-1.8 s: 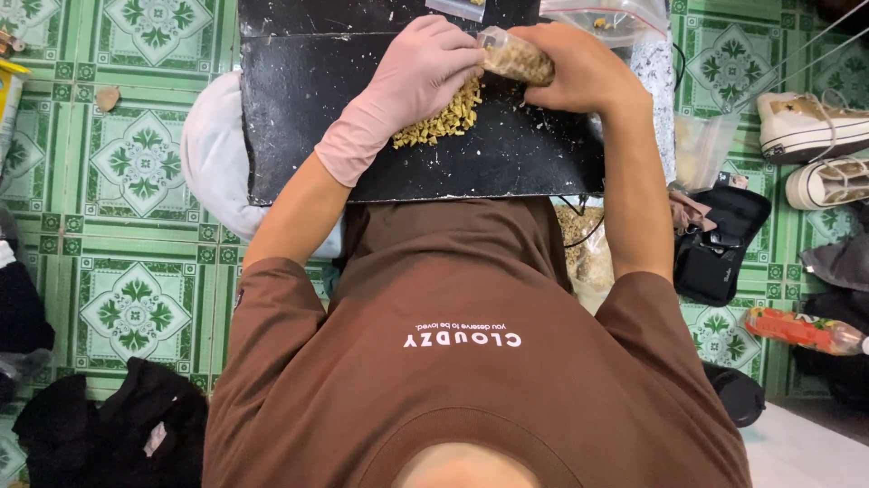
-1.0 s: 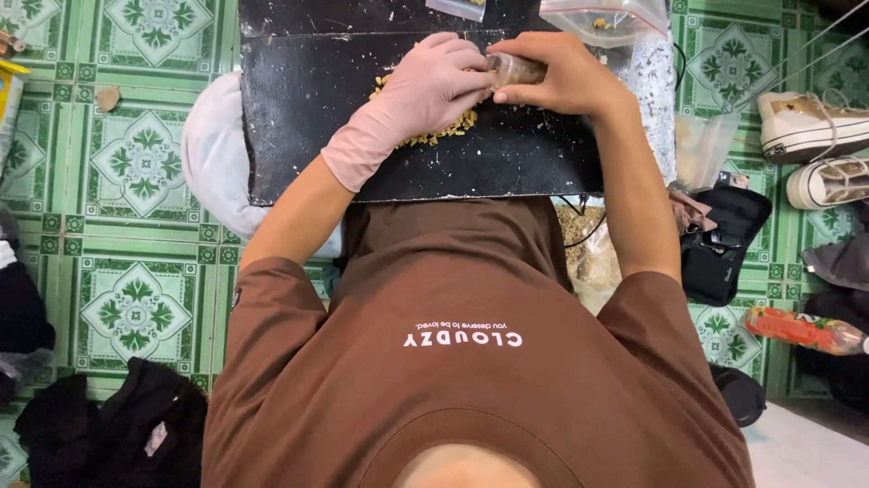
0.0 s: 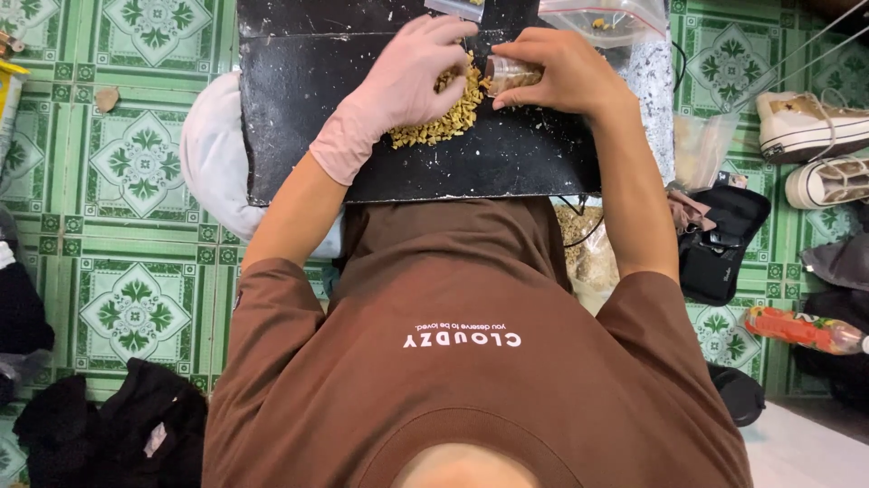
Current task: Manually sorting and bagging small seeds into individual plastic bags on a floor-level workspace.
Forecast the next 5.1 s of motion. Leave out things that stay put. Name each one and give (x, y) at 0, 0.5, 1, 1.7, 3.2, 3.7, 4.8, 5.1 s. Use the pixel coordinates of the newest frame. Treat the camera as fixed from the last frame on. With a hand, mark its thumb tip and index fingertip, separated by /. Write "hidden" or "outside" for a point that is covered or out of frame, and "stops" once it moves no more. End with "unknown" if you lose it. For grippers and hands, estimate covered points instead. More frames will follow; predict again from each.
small clear zip bag: (515, 75) (514, 75) (512, 78) (549, 41) (499, 58) (515, 41) stops
left hand: (456, 79)/(452, 76) (458, 80)/(445, 78) (466, 83)/(473, 68) (486, 123)/(500, 101) (476, 68)/(483, 63) (459, 59)/(474, 56) (460, 95)/(465, 59) (458, 88)/(471, 28)
right hand: (498, 104)/(493, 51) (498, 104)/(493, 51) (496, 115)/(492, 53) (550, 40)/(553, 3) (518, 99)/(498, 44) (539, 68)/(526, 16) stops

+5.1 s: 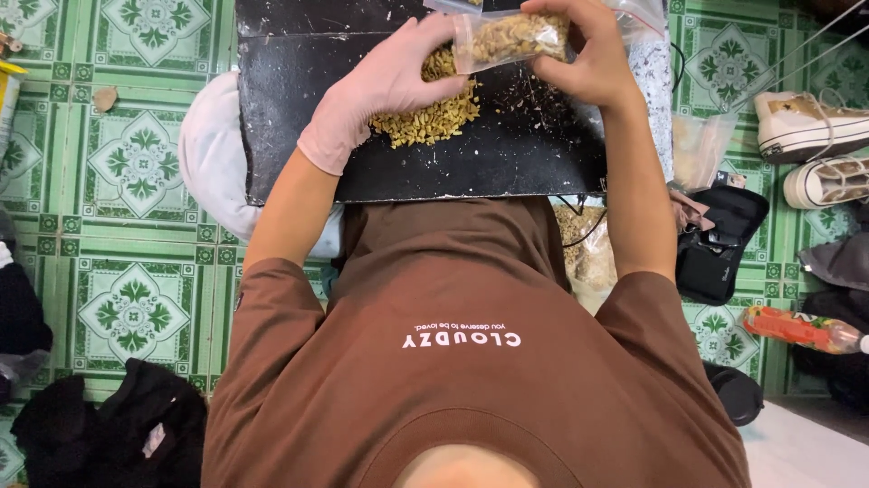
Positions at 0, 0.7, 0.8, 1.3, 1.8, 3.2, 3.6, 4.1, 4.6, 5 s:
small clear zip bag: (512, 41) (501, 55) (501, 56) (497, 58) (498, 50) (493, 48) (490, 43) stops
left hand: (459, 86)/(472, 25) (464, 98)/(463, 58) (465, 106)/(460, 59) (465, 102)/(482, 44) (468, 91)/(480, 46) (467, 102)/(470, 32) (463, 92)/(478, 44) (464, 87)/(474, 57) (462, 88)/(471, 61) (460, 92)/(467, 48)
right hand: (540, 63)/(528, 9) (534, 76)/(516, 29) (532, 76)/(514, 29) (528, 78)/(510, 29) (528, 69)/(521, 14) (526, 63)/(521, 33) (525, 63)/(523, 26) (520, 65)/outside (518, 63)/outside (524, 52)/(522, 18)

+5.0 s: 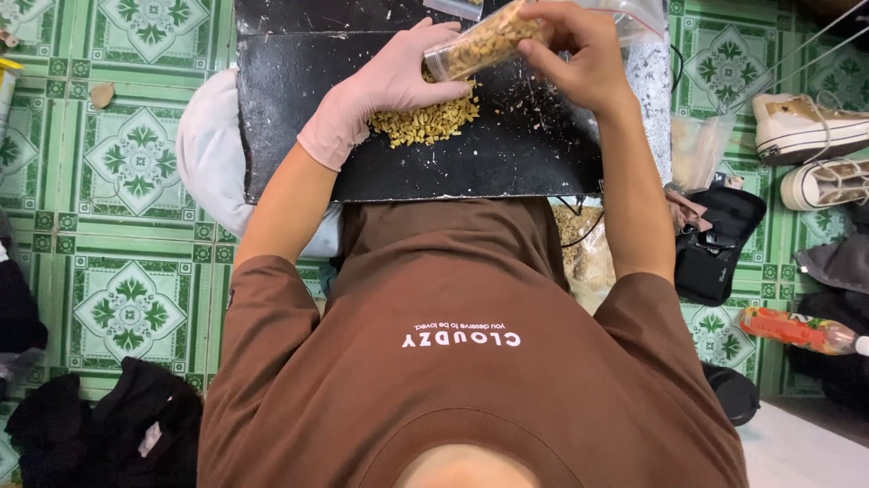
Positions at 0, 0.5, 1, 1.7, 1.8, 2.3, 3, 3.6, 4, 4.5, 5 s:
left hand: (460, 91)/(466, 47) (462, 88)/(466, 40) (460, 72)/(465, 37) (465, 80)/(460, 57) (464, 80)/(467, 46) (462, 95)/(468, 55) (460, 95)/(469, 50) (459, 99)/(470, 45) (463, 112)/(471, 52) (466, 105)/(471, 43) (465, 99)/(474, 32)
right hand: (523, 51)/(522, 17) (529, 55)/(514, 27) (525, 59)/(518, 2) (470, 50)/(459, 7) (458, 46)/(451, 9) (474, 21)/(473, 7) (482, 13)/(471, 9) (482, 17)/(474, 7) (497, 13)/(481, 0) (489, 20)/(482, 9) (488, 18)/(485, 9)

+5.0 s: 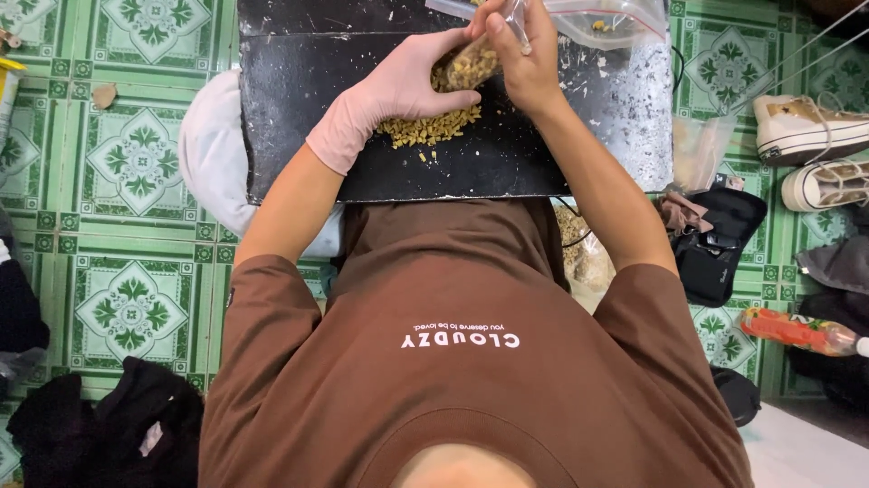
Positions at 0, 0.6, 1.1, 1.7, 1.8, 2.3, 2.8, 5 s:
small clear zip bag: (481, 57) (488, 57) (494, 58) (502, 57) (504, 57) (506, 57) (512, 58) hidden
left hand: (467, 100)/(475, 33) (468, 102)/(478, 47) (470, 100)/(478, 52) (474, 82)/(477, 53) (473, 81)/(477, 53) (474, 85)/(478, 55) (475, 87)/(477, 55) (468, 70)/(484, 32)
right hand: (490, 19)/(486, 10) (498, 15)/(491, 8) (505, 16)/(496, 10) (511, 18)/(501, 10) (513, 18)/(503, 9) (512, 22)/(504, 10) (522, 21)/(509, 5) unknown

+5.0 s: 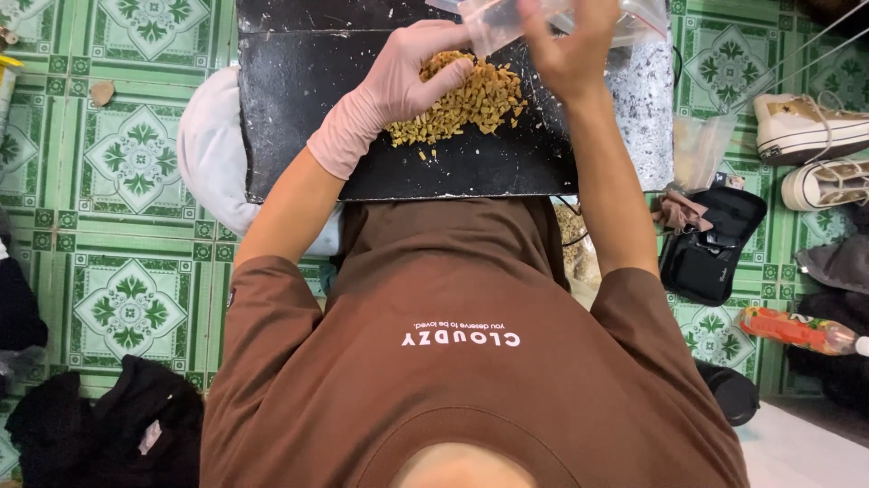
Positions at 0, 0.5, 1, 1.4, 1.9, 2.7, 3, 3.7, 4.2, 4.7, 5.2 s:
small clear zip bag: hidden (502, 42) (505, 37) (524, 56) (520, 63) (546, 35) (556, 35) (519, 65) stops
left hand: (469, 69)/(484, 31) (464, 63)/(478, 44) (461, 65)/(482, 40) (457, 56)/(470, 35) (465, 77)/(469, 69) (467, 61)/(485, 15) (470, 92)/(488, 56) (468, 72)/(471, 68) (474, 67)/(485, 55) (476, 74)/(474, 70) (467, 85)/(474, 64)

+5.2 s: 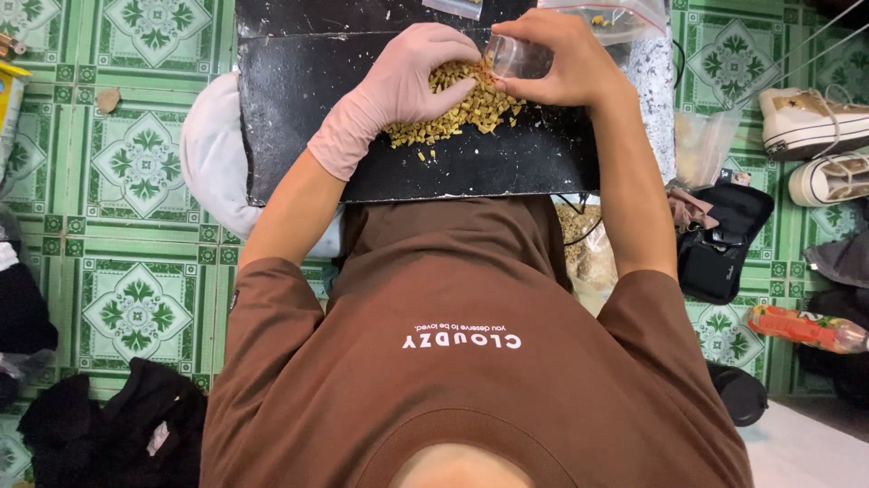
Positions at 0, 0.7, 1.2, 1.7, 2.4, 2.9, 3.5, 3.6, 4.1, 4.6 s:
small clear zip bag: (519, 57) (518, 65) (518, 64) (529, 68) (537, 69) stops
black smartphone with cable: hidden hidden hidden hidden hidden hidden (768, 132) (759, 108) (719, 106) (712, 104)
right hand: (500, 87)/(497, 31) (498, 106)/(491, 39) (498, 104)/(492, 37) (510, 93)/(511, 28) (687, 133)/(714, 120) (683, 135)/(694, 128) (772, 158)/(748, 133) (770, 145)/(753, 108) (779, 142)/(744, 98) (761, 143)/(751, 101)

